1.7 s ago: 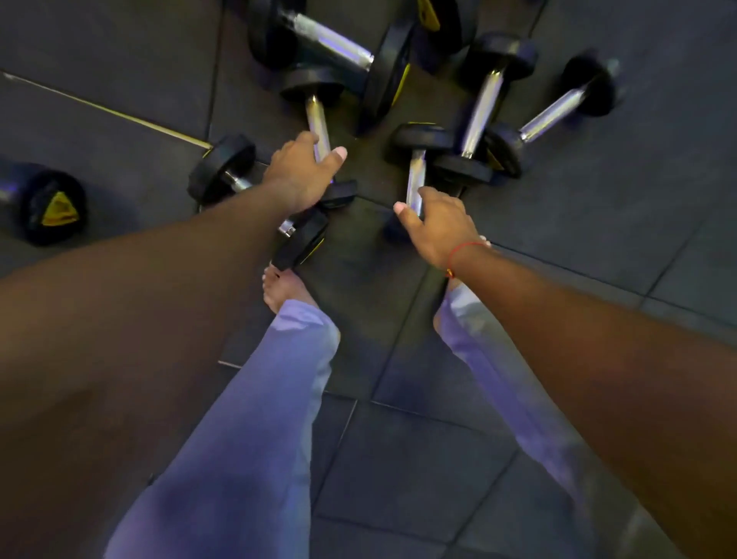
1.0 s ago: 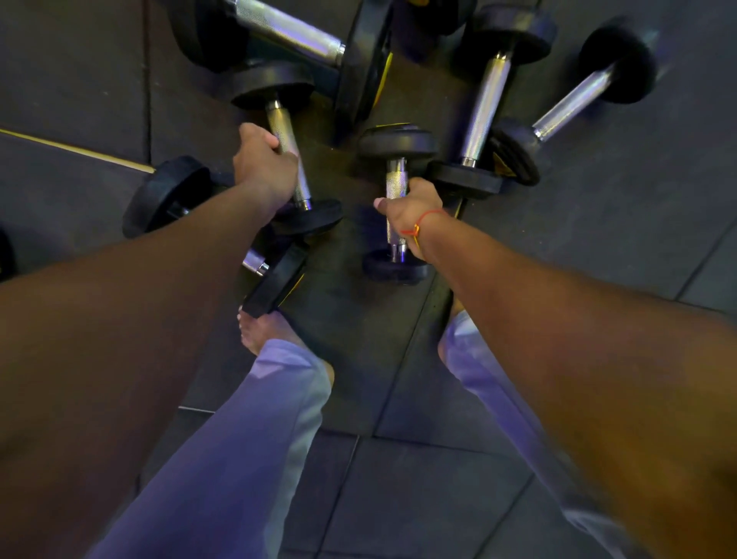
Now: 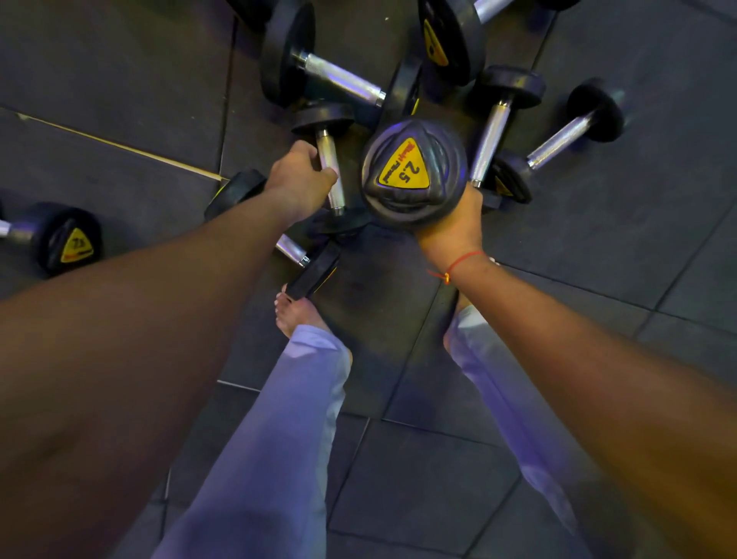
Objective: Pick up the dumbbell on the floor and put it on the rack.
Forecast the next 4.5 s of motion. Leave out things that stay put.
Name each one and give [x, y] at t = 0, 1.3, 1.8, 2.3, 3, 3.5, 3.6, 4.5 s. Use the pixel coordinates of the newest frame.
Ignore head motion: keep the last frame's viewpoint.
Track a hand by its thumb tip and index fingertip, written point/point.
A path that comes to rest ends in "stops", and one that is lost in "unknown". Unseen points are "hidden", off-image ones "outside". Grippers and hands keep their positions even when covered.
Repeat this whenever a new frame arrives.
black 2.5 kg dumbbell: [426, 198] [445, 184] [440, 51] hidden hidden hidden hidden hidden
black 2.5 kg dumbbell: [330, 171] [325, 156] [228, 87] hidden hidden hidden hidden hidden
left hand: [334, 165]/[314, 154] [339, 181]/[304, 153] [241, 296]/[238, 283] unknown
right hand: [410, 188]/[419, 170] [443, 188]/[443, 165] [476, 36]/outside unknown

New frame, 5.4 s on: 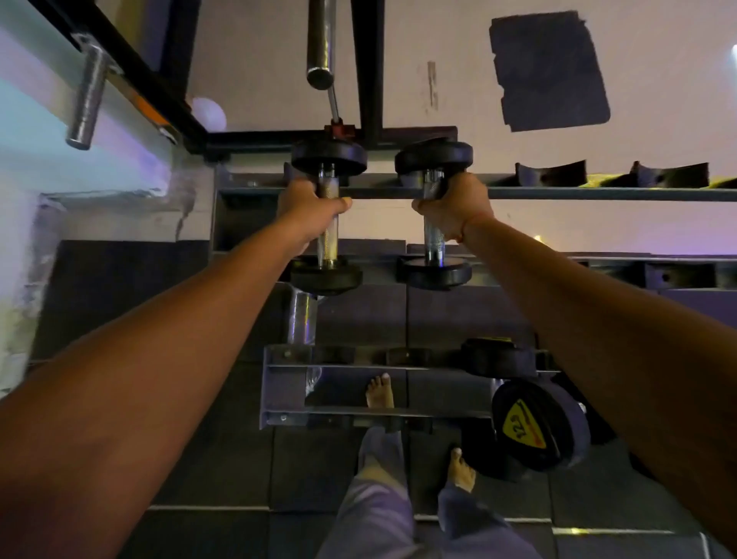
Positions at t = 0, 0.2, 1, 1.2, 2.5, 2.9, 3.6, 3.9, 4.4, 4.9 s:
black 2.5 kg dumbbell: [328, 217] [324, 209] [310, 212] [317, 229] hidden hidden hidden hidden hidden hidden
left hand: [349, 198]/[339, 193] [345, 190]/[333, 191] [345, 189]/[315, 180] [412, 176]/[365, 172] unknown
right hand: [415, 199]/[427, 189] [418, 198]/[431, 190] [429, 191]/[441, 193] [478, 191]/[496, 165] unknown

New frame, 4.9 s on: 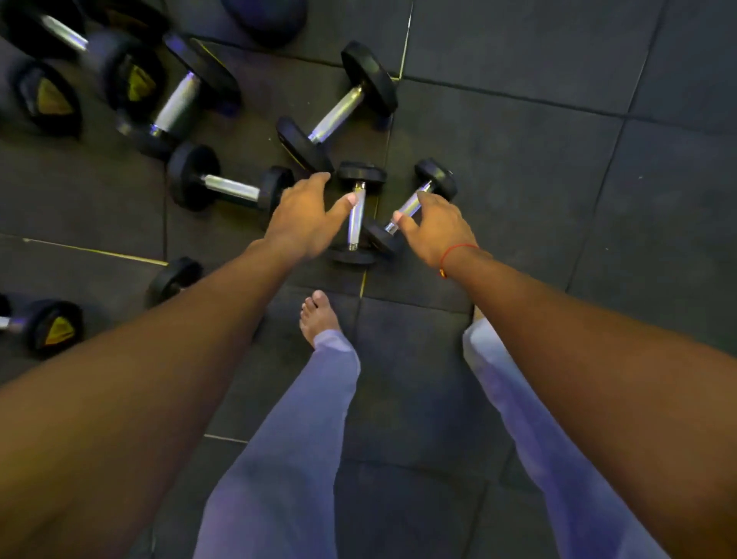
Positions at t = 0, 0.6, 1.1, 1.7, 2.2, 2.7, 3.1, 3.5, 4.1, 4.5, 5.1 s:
black 2.5 kg dumbbell: [410, 206] [409, 206] [428, 201] [426, 198] [427, 200] [432, 199] [446, 180] [459, 161] hidden hidden hidden
black 2.5 kg dumbbell: [357, 216] [357, 216] [357, 216] [357, 216] [356, 212] [363, 216] [366, 182] [356, 163] hidden hidden hidden
left hand: [353, 196]/[324, 178] [366, 201]/[355, 201] [365, 202]/[340, 178] [360, 194]/[332, 159] [366, 201]/[344, 197] [377, 211]/[361, 205] [373, 199]/[351, 187] [367, 182]/[339, 164] unknown
right hand: [397, 214]/[416, 211] [398, 203]/[403, 203] [433, 210]/[432, 202] [424, 204]/[425, 194] [425, 203]/[426, 192] [425, 203]/[429, 186] [431, 190]/[444, 166] [447, 168]/[460, 141] unknown

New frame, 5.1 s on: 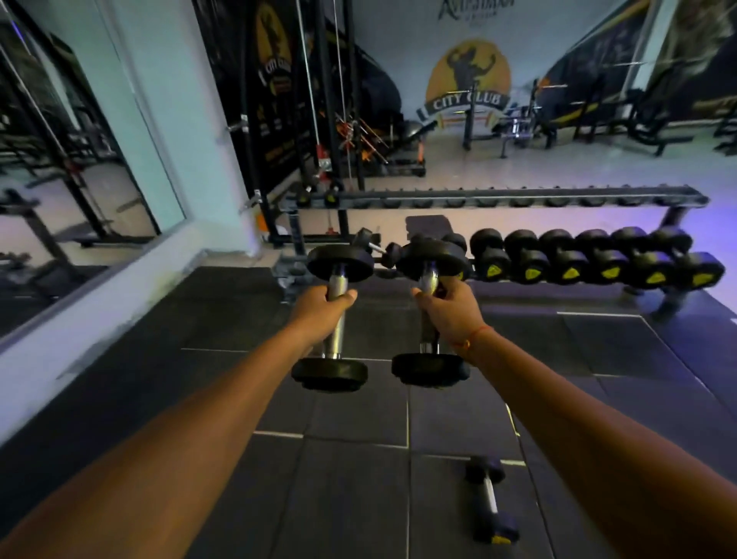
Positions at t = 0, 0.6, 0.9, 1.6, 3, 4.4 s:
black 2.5 kg dumbbell: [430, 309] [365, 206] [371, 188] [391, 177] [395, 196] [367, 140]
black 2.5 kg dumbbell: [335, 315] [313, 208] [335, 184] [361, 179] [364, 201] [351, 140]
left hand: [355, 291]/[346, 307] [324, 188]/[319, 198] [342, 169]/[339, 175] [367, 165]/[364, 170] [372, 183]/[364, 188] [426, 124]/[428, 112]
right hand: [414, 288]/[419, 291] [352, 190]/[356, 191] [362, 175]/[366, 176] [384, 167]/[387, 167] [390, 186]/[395, 187] [441, 129]/[462, 114]

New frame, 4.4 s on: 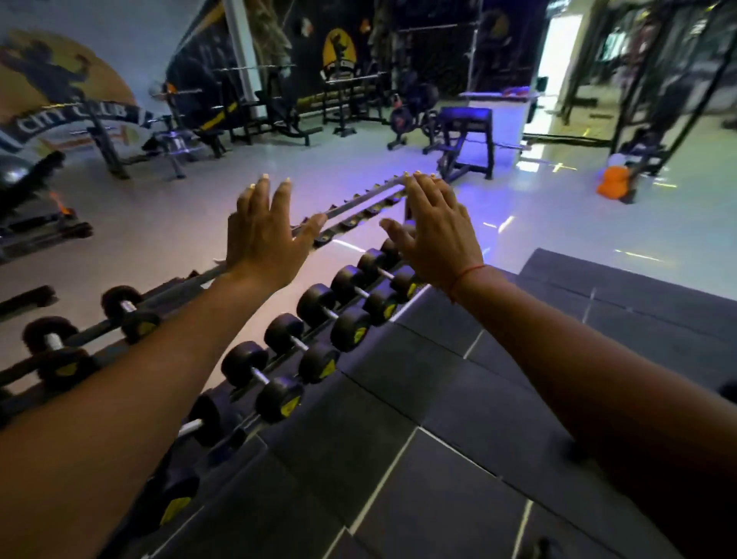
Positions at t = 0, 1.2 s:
left hand: [317, 215]/[284, 182] outside
right hand: [386, 219]/[410, 176] outside

